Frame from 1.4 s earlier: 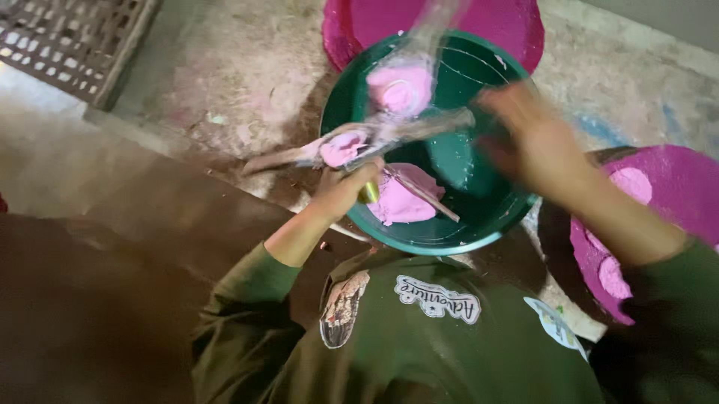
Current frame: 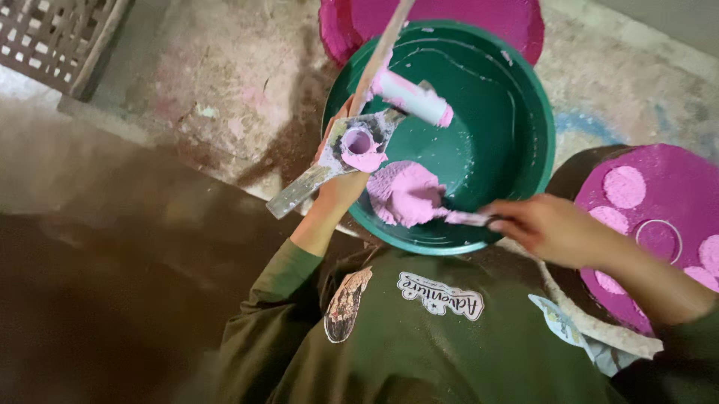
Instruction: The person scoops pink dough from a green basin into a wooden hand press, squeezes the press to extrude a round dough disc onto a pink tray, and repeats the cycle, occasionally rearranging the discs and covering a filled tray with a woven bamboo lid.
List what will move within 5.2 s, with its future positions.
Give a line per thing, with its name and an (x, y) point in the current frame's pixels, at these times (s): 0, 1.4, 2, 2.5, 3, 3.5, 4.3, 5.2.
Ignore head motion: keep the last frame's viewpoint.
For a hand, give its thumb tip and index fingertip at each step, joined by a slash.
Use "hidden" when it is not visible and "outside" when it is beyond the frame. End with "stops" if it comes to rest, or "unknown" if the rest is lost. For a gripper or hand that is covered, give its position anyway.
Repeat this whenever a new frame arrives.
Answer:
wooden hand press with brass barrel: (362, 137) (386, 141) (385, 104) (389, 94) (408, 135) (389, 140) (378, 105) (422, 119)
narrow dough spatula: (461, 217) (471, 149) (412, 106) (434, 130) (451, 142) (452, 147) (418, 130) (366, 238)
left hand: (384, 161)/(359, 110) (393, 145)/(400, 94) (394, 115)/(366, 66) (398, 107)/(377, 56) (410, 137)/(422, 94) (400, 148)/(398, 129) (388, 106)/(371, 60) (401, 168)/(417, 163)
right hand: (495, 230)/(482, 218) (541, 174)/(523, 157) (446, 162)/(431, 109) (440, 150)/(436, 116) (463, 150)/(460, 153) (519, 156)/(504, 149) (430, 157)/(418, 119) (487, 121)/(463, 81)

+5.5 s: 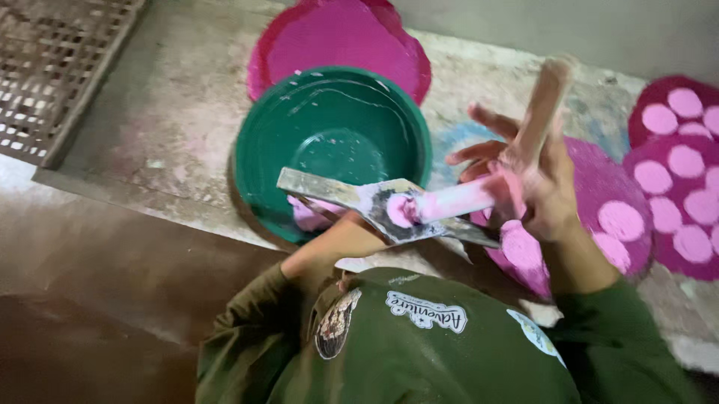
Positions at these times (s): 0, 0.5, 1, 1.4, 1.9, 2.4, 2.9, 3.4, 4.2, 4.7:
wooden hand press with brass barrel: (421, 206) (503, 272) (575, 297) (587, 278) (554, 254) (576, 249) (566, 253) (564, 229) (686, 341) (704, 352)
thin white ring mold: (574, 255) (574, 255) (574, 255) (574, 255) (574, 255) (574, 255) (574, 255) (574, 255) (518, 239) (515, 183)
round pink mesh tray: (567, 219) (567, 219) (567, 219) (567, 219) (567, 219) (567, 219) (567, 219) (567, 219) (567, 219) (566, 243)
left hand: (421, 238)/(426, 201) (492, 301)/(513, 271) (517, 202)/(601, 175) (528, 198)/(548, 179) (493, 172)/(503, 172) (521, 169)/(532, 170) (511, 176)/(526, 176) (518, 153)/(536, 155) (507, 265)/(525, 201) (472, 158)/(482, 156)
right hand: (523, 167)/(520, 86) (530, 305)/(558, 244) (650, 353)/(566, 331) (656, 318)/(606, 345) (598, 288)/(578, 324) (616, 286)/(613, 324) (608, 283)/(601, 328) (601, 267)/(590, 288) (688, 401)/(638, 358) outside/(656, 352)

